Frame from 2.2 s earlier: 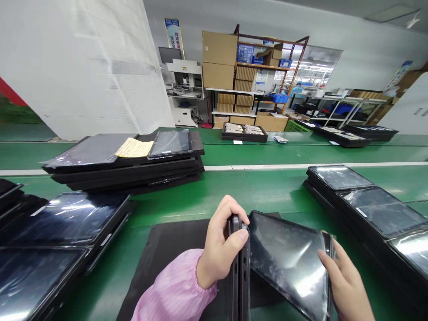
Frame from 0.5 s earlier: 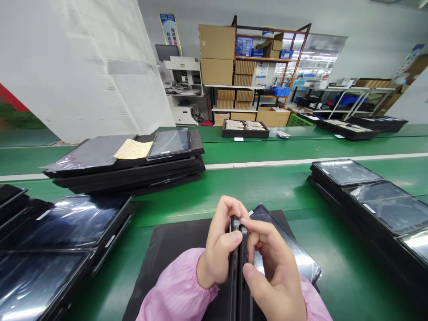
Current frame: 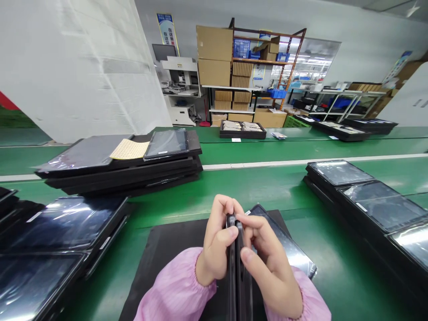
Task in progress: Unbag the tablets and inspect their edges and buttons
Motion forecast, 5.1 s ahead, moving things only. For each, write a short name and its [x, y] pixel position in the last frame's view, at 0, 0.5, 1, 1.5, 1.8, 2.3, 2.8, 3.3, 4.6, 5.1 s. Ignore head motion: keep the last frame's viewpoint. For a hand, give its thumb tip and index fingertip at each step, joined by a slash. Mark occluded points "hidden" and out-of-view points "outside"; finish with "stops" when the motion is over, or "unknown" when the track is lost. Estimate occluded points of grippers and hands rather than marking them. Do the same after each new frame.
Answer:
bunch of dark tablets: [238, 272] [240, 273] [247, 278] [250, 280] [252, 279] [247, 275] [249, 273] [247, 273] [243, 273] [238, 269]
left hand: [238, 223]/[229, 219] [242, 226]/[231, 221] [246, 223]/[233, 218] [249, 225]/[234, 220] [251, 229]/[237, 223] [249, 223]/[233, 216] [248, 226]/[236, 219] [245, 228]/[236, 221] [241, 229]/[234, 220] [241, 226]/[234, 217]
right hand: [239, 247]/[235, 223] [235, 253]/[238, 228] [242, 245]/[243, 225] [245, 245]/[246, 229] [248, 242]/[248, 246] [258, 229]/[247, 208] [249, 244]/[246, 212] [253, 268]/[246, 214] [248, 258]/[242, 221] [245, 253]/[241, 215]

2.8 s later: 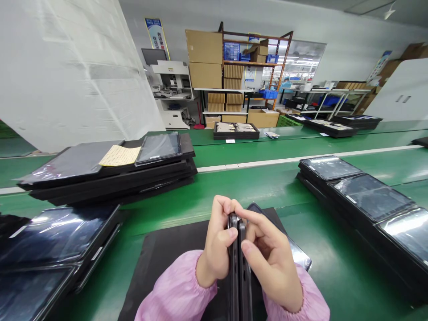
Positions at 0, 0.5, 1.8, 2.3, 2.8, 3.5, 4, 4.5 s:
bunch of dark tablets: [239, 270] [239, 270] [234, 270] [230, 267] [226, 236] [212, 210] [206, 203] [202, 209]
left hand: [237, 224]/[228, 218] [235, 226]/[227, 220] [231, 227]/[226, 219] [231, 225]/[226, 216] [230, 209]/[212, 201] [209, 194]/[197, 192] [204, 192]/[192, 190] [201, 191]/[188, 190]
right hand: [241, 242]/[235, 210] [245, 265]/[235, 212] [241, 256]/[232, 220] [238, 251]/[232, 214] [192, 161]/[195, 159] [130, 173]/[128, 167] [118, 173]/[116, 166] [118, 173]/[119, 169]

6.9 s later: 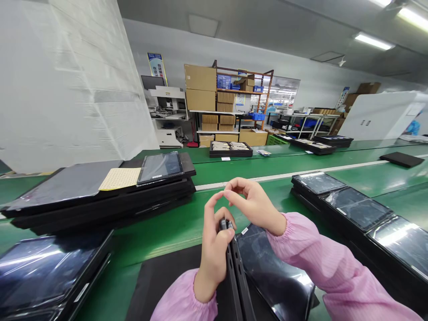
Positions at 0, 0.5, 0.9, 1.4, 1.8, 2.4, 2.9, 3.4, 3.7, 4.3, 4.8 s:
bunch of dark tablets: [237, 275] [231, 273] [233, 274] [229, 273] [234, 271] [239, 273] [240, 276] [241, 277] [241, 277] [249, 309] [263, 311]
small round sticker: hidden hidden hidden [227, 219] [244, 213] [244, 207] [251, 216] [254, 219] [253, 219] [256, 221] [256, 214]
left hand: [228, 226]/[219, 195] [220, 213]/[211, 190] [222, 216]/[215, 191] [222, 217]/[215, 191] [224, 217]/[223, 198] [228, 216]/[225, 199] [233, 223]/[233, 204] [235, 227]/[234, 206] [237, 229]/[236, 207] [247, 247]/[253, 234] [236, 235]/[252, 228]
right hand: [223, 193]/[226, 197] [228, 243]/[231, 255] [236, 247]/[238, 261] [244, 264]/[224, 227] [246, 281]/[240, 215] [237, 265]/[244, 211] [247, 275]/[249, 219] [249, 280]/[252, 224] [249, 279]/[252, 223] [246, 280]/[256, 225] [255, 279]/[259, 220]

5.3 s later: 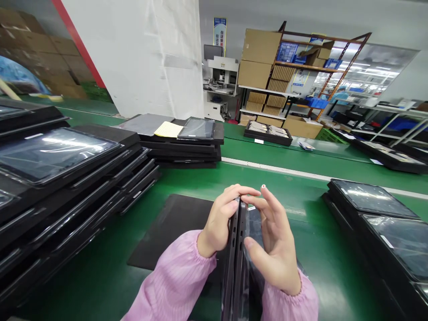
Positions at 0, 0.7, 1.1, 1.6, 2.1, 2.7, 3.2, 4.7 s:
bunch of dark tablets: [236, 259] [239, 230] [239, 230] [241, 235] [238, 230] [240, 234] [236, 240] [177, 198]
small round sticker: [263, 186] [266, 175] [267, 176] [267, 178] [260, 186] [263, 189] [258, 192] hidden
left hand: [237, 201]/[260, 199] [243, 174]/[259, 177] [244, 177]/[259, 180] [248, 180]/[261, 185] [245, 177]/[256, 183] [244, 180]/[256, 186] [241, 184]/[254, 192] [167, 176]/[179, 184]
right hand: [246, 238]/[263, 191] [246, 214]/[265, 176] [247, 217]/[266, 177] [248, 218]/[266, 179] [234, 263]/[259, 186] [234, 269]/[259, 188] [241, 257]/[255, 197] [161, 138]/[164, 134]

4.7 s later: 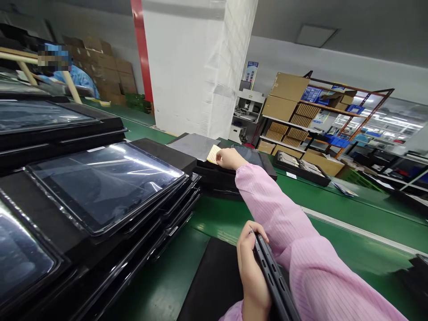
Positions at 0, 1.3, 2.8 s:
bunch of dark tablets: [274, 278] outside outside
yellow sticker sheet: [214, 154] [227, 157] [227, 157]
left hand: [249, 230]/[264, 246] [344, 286]/[352, 308] [388, 297]/[387, 314]
right hand: [212, 164]/[213, 159] outside [313, 273]/[329, 292]

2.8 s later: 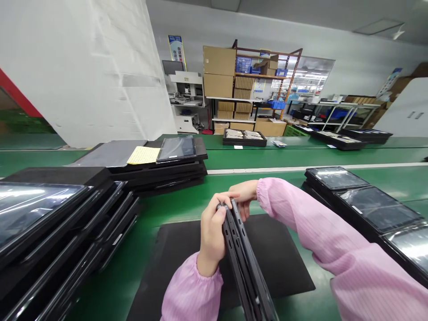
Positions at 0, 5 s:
bunch of dark tablets: [242, 266] [226, 249]
single dark tablet: [255, 263] [231, 245]
left hand: [224, 205]/[228, 213] [202, 194]/[217, 195]
right hand: [220, 212]/[227, 218] [232, 290]/[240, 254]

